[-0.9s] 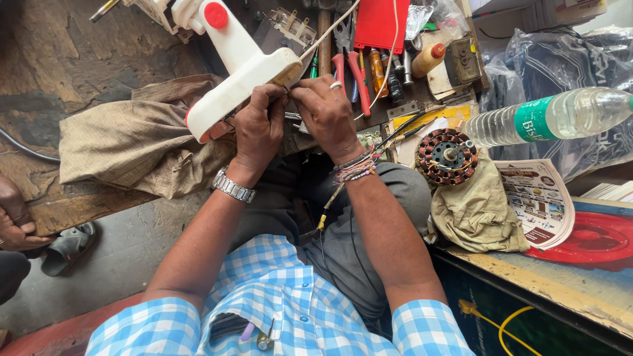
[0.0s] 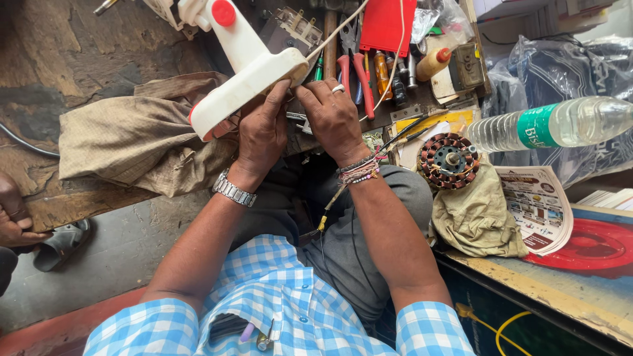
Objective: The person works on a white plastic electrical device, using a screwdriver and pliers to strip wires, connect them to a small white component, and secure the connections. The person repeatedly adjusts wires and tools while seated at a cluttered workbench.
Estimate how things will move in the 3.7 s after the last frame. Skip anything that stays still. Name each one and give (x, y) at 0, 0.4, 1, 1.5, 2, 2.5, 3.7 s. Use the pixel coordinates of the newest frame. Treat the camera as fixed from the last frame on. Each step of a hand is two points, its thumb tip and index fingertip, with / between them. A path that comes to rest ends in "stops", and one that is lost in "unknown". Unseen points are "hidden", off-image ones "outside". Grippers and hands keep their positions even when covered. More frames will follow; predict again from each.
black sleeved cable with yellow end: (380, 151) (380, 151) (380, 151) (380, 151) (380, 151) (380, 151) (407, 184)
left hand: (282, 105)/(285, 79) (279, 108)/(284, 75) (276, 113)/(289, 76) (275, 114)/(290, 78) (272, 113)/(285, 79) (283, 109)/(285, 83) (401, 199)/(396, 193)
right hand: (305, 97)/(298, 84) (304, 99)/(297, 85) (308, 96)/(305, 98) (301, 95)/(307, 95) (297, 108)/(301, 100) (306, 104)/(301, 107) (428, 207)/(408, 189)

